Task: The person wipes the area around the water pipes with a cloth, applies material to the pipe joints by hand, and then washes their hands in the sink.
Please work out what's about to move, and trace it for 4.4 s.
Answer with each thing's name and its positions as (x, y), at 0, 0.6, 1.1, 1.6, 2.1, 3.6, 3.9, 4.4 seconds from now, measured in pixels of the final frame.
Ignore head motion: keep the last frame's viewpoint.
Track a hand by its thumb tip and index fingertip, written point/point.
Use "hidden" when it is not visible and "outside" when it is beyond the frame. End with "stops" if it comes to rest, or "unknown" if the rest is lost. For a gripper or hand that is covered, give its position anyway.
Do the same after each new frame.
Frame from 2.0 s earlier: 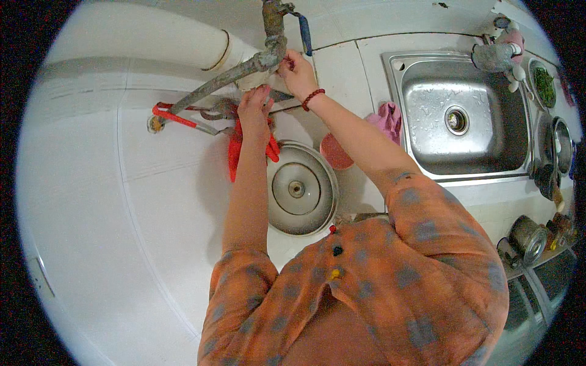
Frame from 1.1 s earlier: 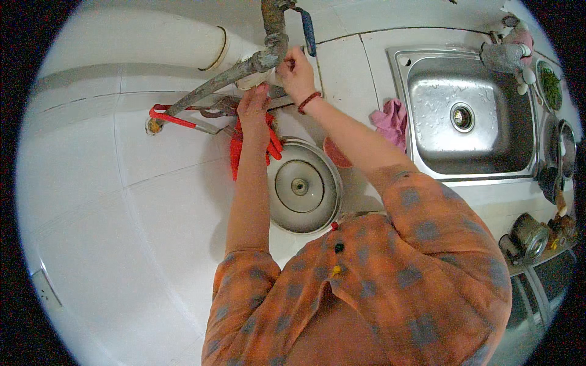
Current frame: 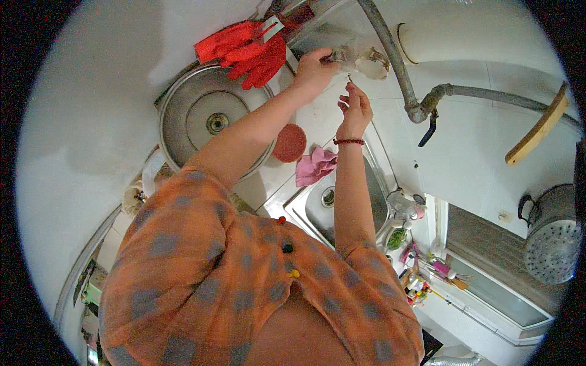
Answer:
small dirty grey cloth: (339, 58) (343, 55) (342, 52) (344, 48) (343, 45) (347, 39) (367, 32) (402, 22)
left hand: (338, 62)/(333, 55) (342, 55)/(340, 52) (339, 48)/(339, 42) (342, 46)/(340, 44) (346, 45)/(343, 44) (347, 40)/(348, 34) (367, 35)/(368, 31) (383, 28)/(384, 23)
right hand: (353, 90)/(350, 85) (370, 70)/(379, 63) (350, 68)/(365, 62) (351, 67)/(365, 63) (351, 67)/(364, 62) (353, 68)/(368, 63) (351, 69)/(366, 64) (345, 71)/(360, 64)

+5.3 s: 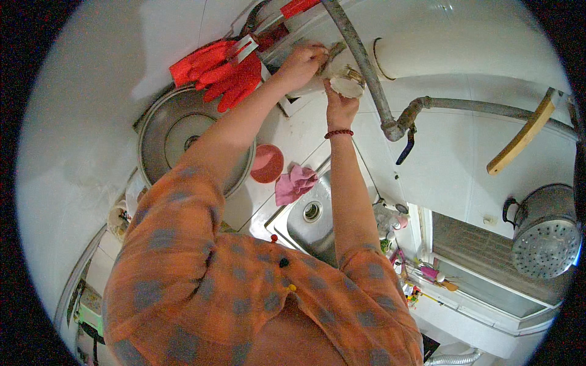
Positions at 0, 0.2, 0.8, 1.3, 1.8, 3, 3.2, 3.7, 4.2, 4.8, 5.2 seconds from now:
small dirty grey cloth: (332, 54) (329, 50) (323, 51) (321, 70) (329, 65) (327, 82) (320, 106) (348, 111) (392, 65) (389, 25) (396, 29)
left hand: (326, 57)/(330, 51) (325, 53)/(330, 50) (325, 50)/(324, 48) (319, 65)/(315, 65) (329, 62)/(326, 60) (321, 82)/(318, 79) (321, 102)/(319, 95) (335, 82)/(334, 78) (358, 64)/(360, 53) (345, 40)/(349, 33) (312, 35)/(316, 27)
right hand: (326, 83)/(343, 75) (326, 83)/(343, 75) (325, 84)/(344, 74) (325, 85)/(345, 75) (325, 85)/(339, 76) (319, 137)/(321, 130) (331, 122)/(330, 112) (359, 124)/(356, 122) (397, 71)/(398, 67) (401, 55)/(394, 39) (400, 48)/(394, 38)

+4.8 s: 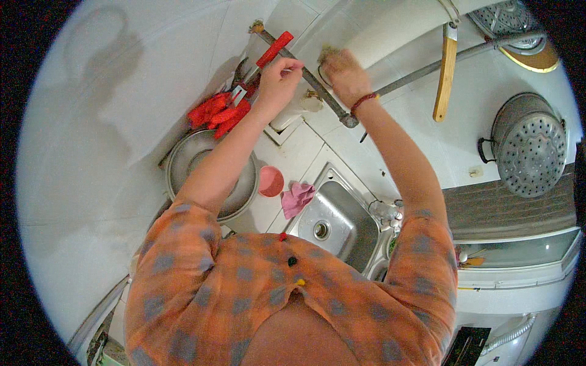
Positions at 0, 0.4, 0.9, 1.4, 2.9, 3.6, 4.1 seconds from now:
small dirty grey cloth: (326, 55) (332, 56) (326, 60) (326, 61) (320, 74) (327, 82) (332, 87)
left hand: (301, 74)/(302, 69) (281, 76)/(283, 71) (311, 87)/(312, 81) (306, 94)/(304, 85) (323, 92)/(322, 75) stops
right hand: (339, 71)/(333, 63) (339, 67)/(334, 63) (337, 74)/(330, 70) (333, 72)/(327, 69) (330, 82)/(324, 76) (332, 90)/(329, 85) (341, 92)/(335, 87)

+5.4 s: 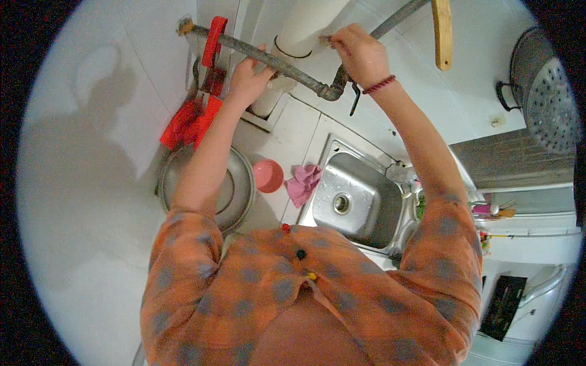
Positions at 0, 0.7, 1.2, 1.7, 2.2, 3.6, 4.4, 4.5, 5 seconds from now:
small dirty grey cloth: (326, 41) (306, 76) (294, 56) (302, 43) (295, 55) (351, 191) (323, 198) (319, 196) (333, 183)
left hand: (276, 69)/(266, 50) (294, 39)/(283, 22) (285, 44)/(273, 27) (282, 42)/(275, 29) (279, 42)/(271, 26) (357, 176)/(356, 180) (326, 182)/(324, 184) (322, 181)/(319, 183) (335, 170)/(335, 172)
right hand: (338, 47)/(335, 41) (312, 79)/(312, 75) (294, 55)/(297, 54) (303, 42)/(307, 40) (300, 64)/(299, 62) (406, 196)/(399, 194) (416, 142)/(414, 138) stops

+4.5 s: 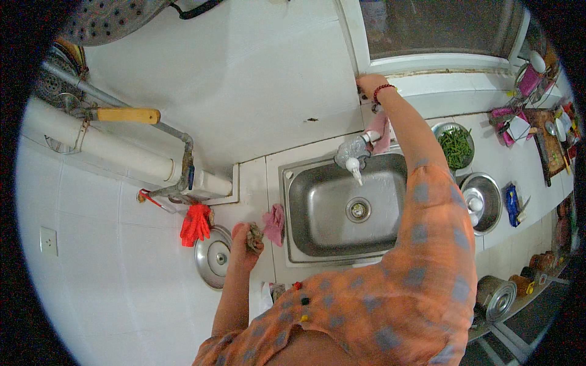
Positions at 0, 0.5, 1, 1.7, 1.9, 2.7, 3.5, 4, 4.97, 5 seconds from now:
small dirty grey cloth: (254, 236) (259, 219) (267, 215) (270, 213) (270, 210) (200, 204) (174, 170) (177, 172) stops
left hand: (246, 225)/(248, 226) (252, 210)/(257, 209) (261, 202)/(266, 203) (264, 200)/(270, 202) (261, 198)/(269, 197) (193, 199)/(195, 196) (171, 173)/(167, 170) (172, 179)/(175, 174) (167, 175)/(172, 173) (167, 175)/(172, 173)
right hand: (364, 87)/(361, 86) (363, 88)/(359, 86) (363, 92)/(360, 87) (363, 88)/(361, 84) (364, 82)/(365, 80) (230, 181)/(232, 178) (176, 164)/(179, 157) (180, 162)/(182, 158) (174, 172)/(174, 170) (174, 173)/(174, 171)

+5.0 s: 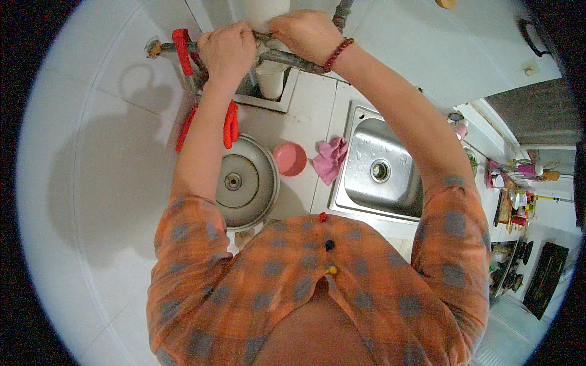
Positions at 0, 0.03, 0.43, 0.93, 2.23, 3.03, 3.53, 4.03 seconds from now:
small dirty grey cloth: (263, 38) (261, 40) (260, 50) (262, 39) (267, 41) (286, 32) (288, 35) (292, 34)
left hand: (244, 30)/(244, 31) (243, 31)/(244, 31) (257, 34)/(245, 37) (252, 37)/(245, 36) (257, 36)/(255, 34) (272, 40)/(272, 35) (277, 45)/(276, 38) (277, 47)/(278, 46)
right hand: (276, 34)/(275, 30) (274, 35)/(273, 31) (294, 24)/(297, 21) (274, 35)/(280, 29) (280, 32)/(279, 28) (297, 26)/(303, 33) (299, 27)/(302, 32) (303, 25)/(306, 27)

